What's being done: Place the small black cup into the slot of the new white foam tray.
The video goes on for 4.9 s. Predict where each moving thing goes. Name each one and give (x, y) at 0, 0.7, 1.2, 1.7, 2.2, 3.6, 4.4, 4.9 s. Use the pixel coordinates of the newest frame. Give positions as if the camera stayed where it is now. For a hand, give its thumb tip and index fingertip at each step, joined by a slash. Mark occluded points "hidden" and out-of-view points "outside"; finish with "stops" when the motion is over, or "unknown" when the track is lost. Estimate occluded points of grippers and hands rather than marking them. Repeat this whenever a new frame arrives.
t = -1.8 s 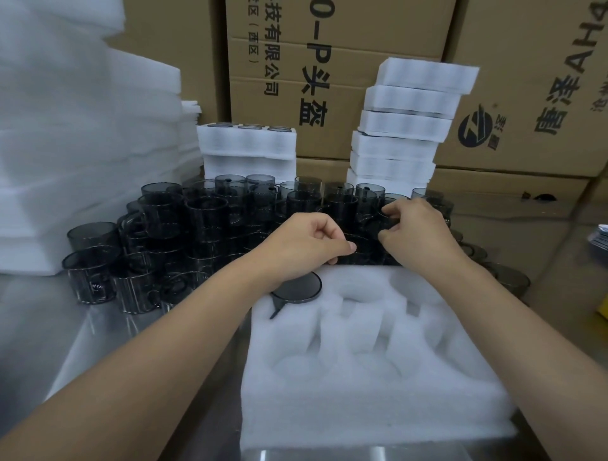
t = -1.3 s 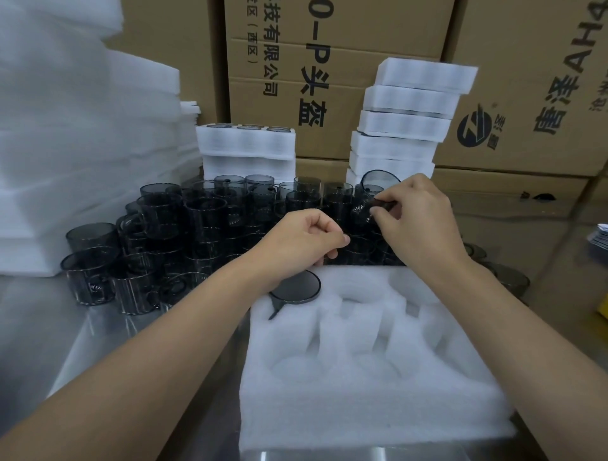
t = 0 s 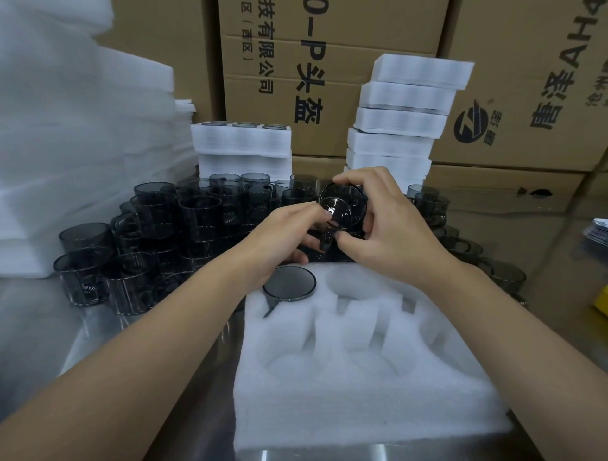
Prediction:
smoky black glass cup: (342, 208) (339, 216) (349, 234) (365, 262) (358, 278) (356, 285) stops
smoky black glass cup: (201, 216) (201, 216) (201, 216) (201, 216) (201, 216) (201, 216) (288, 220) (358, 223)
left hand: (328, 214)/(342, 222) (315, 219)/(333, 221) (342, 205)/(346, 227) (347, 212)/(349, 235) (357, 257)/(357, 257) (341, 279)/(352, 258) (210, 210)/(220, 188) (337, 222)/(348, 226)
right hand: (338, 231)/(331, 181) (333, 236)/(324, 192) (338, 237)/(339, 203) (359, 275)/(333, 236) (354, 301)/(331, 265) (357, 275)/(356, 276) (345, 260)/(376, 269) (378, 175)/(340, 222)

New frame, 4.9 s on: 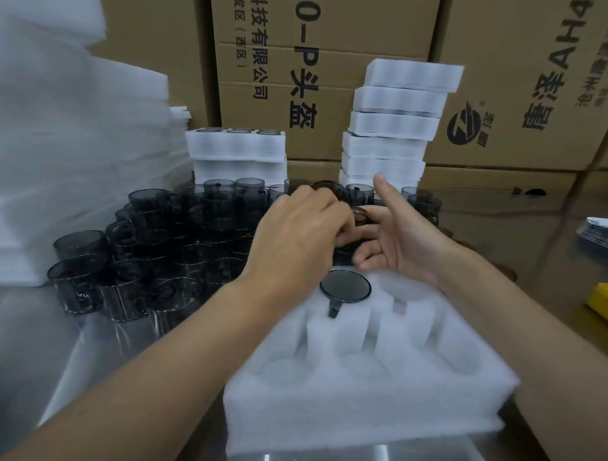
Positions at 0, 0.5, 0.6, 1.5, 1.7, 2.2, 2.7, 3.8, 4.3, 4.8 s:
smoky black glass cup: (348, 226) (341, 217) (339, 214) (351, 212) (350, 213) (357, 219) (390, 249) (410, 275) (408, 281) (407, 287)
left hand: (328, 226)/(339, 229) (335, 235)/(343, 232) (336, 231)/(339, 213) (358, 250)/(344, 179) (367, 261)/(344, 179) (369, 270)/(355, 193) (396, 306)/(383, 209) (390, 298)/(396, 257) (374, 287)/(384, 272) (378, 299)/(398, 289)
right hand: (367, 179)/(332, 226) (346, 210)/(331, 232) (347, 212)/(333, 228) (342, 243)/(341, 229) (341, 237)/(336, 233) (373, 198)/(346, 197) (403, 237)/(371, 228) (402, 251)/(401, 261) (419, 273)/(410, 269) (413, 286)/(407, 277)

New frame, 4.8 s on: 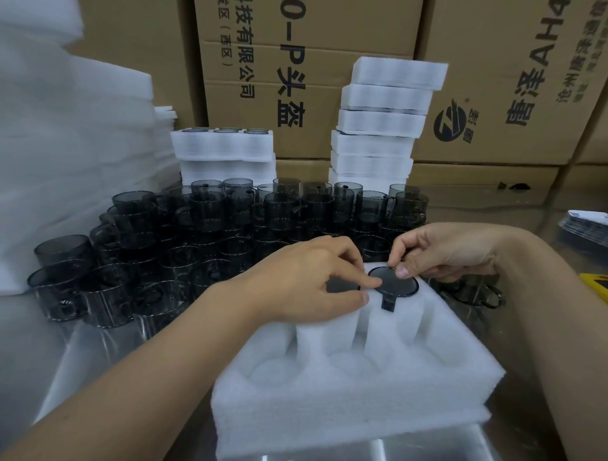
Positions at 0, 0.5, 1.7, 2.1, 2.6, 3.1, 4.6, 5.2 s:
smoky black glass cup: (409, 210) (409, 210) (386, 175) (314, 194) (305, 201) (320, 210) hidden hidden
left hand: (366, 296)/(386, 285) (369, 298)/(386, 284) (365, 279)/(379, 254) (319, 205)/(295, 189) (313, 195)/(304, 192) (316, 215)/(327, 202) (249, 295)/(242, 296) (260, 292)/(250, 286)
right hand: (401, 282)/(395, 273) (388, 219)/(388, 222) (391, 194)/(392, 169) (332, 215)/(334, 195) (337, 224)/(327, 195) (350, 228)/(339, 203) (303, 329)/(291, 325) (303, 320)/(297, 322)

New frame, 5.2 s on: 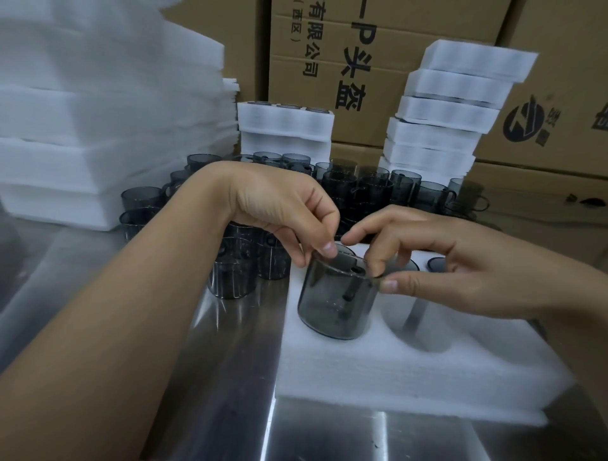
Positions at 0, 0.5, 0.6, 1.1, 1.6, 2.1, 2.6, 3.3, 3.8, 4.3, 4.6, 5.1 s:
smoky black glass cup: (338, 294) (339, 285) (342, 288) (340, 299) (339, 300) (336, 301) (337, 303) (334, 309) stops
left hand: (328, 258)/(323, 249) (335, 244)/(328, 233) (338, 249)/(332, 237) (334, 267)/(330, 249) (324, 267)/(320, 250) (315, 267)/(315, 251) (302, 285)/(307, 273) (304, 302)/(286, 288) (308, 301)/(292, 289) (332, 297)/(309, 287) (368, 200)/(363, 198) (385, 234)/(380, 243)
right hand: (375, 287)/(371, 287) (382, 277)/(371, 278) (381, 281)/(367, 281) (376, 319)/(341, 307) (381, 277)/(355, 268) (358, 273)/(344, 266) (351, 279)/(328, 259) (364, 341)/(320, 290) (364, 348)/(324, 301) (367, 340)/(328, 297) (369, 330)/(327, 291) (397, 190)/(387, 167)

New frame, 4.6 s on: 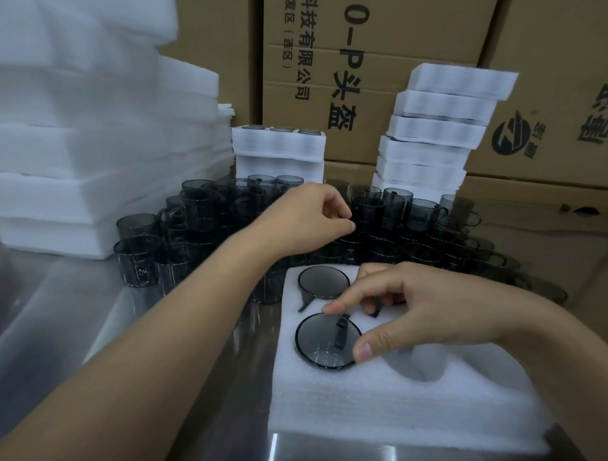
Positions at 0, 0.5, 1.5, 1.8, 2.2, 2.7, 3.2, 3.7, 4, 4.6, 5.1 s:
smoky black glass cup: (367, 214) (367, 214) (388, 236) (400, 239) (403, 238) (403, 236) (398, 245) (439, 237) (418, 314) (420, 338) (416, 339)
left hand: (359, 222)/(354, 220) (377, 255)/(373, 264) (409, 283)/(384, 283) (403, 268)/(394, 264) (406, 263)/(392, 211) (401, 261)/(385, 232) (396, 264)/(398, 235) (392, 266)/(409, 216) (392, 268)/(406, 226) (389, 262)/(402, 236) (393, 265)/(403, 242)
right hand: (359, 361)/(319, 319) (388, 210)/(378, 187) (383, 244)/(398, 246) (392, 252)/(416, 230) (394, 247)/(409, 211) (386, 264)/(410, 212) (405, 278)/(387, 210) (412, 270)/(438, 211) (430, 337)/(410, 287) (436, 406)/(402, 317) (452, 394)/(383, 306)

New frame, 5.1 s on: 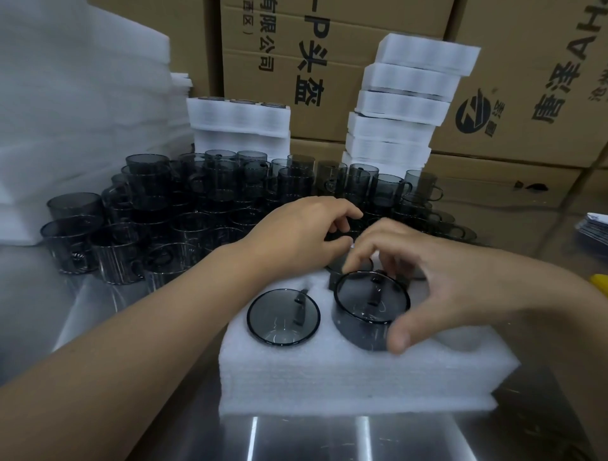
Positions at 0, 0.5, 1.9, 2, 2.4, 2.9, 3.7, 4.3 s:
smoky black glass cup: (295, 184) (295, 184) (292, 182) (293, 181) (308, 169) (353, 198) (343, 204) (349, 204)
left hand: (355, 238)/(365, 215) (310, 219)/(327, 204) (326, 221)/(344, 212) (326, 221)/(342, 214) (327, 224)/(342, 204) (334, 224)/(333, 219) (357, 239)/(349, 183) (367, 239)/(352, 177)
right hand: (400, 360)/(339, 278) (327, 271)/(307, 229) (302, 184)/(287, 161) (300, 182)/(290, 163) (317, 161)/(317, 147) (365, 200)/(366, 188) (350, 231)/(342, 222) (376, 229)/(347, 168)

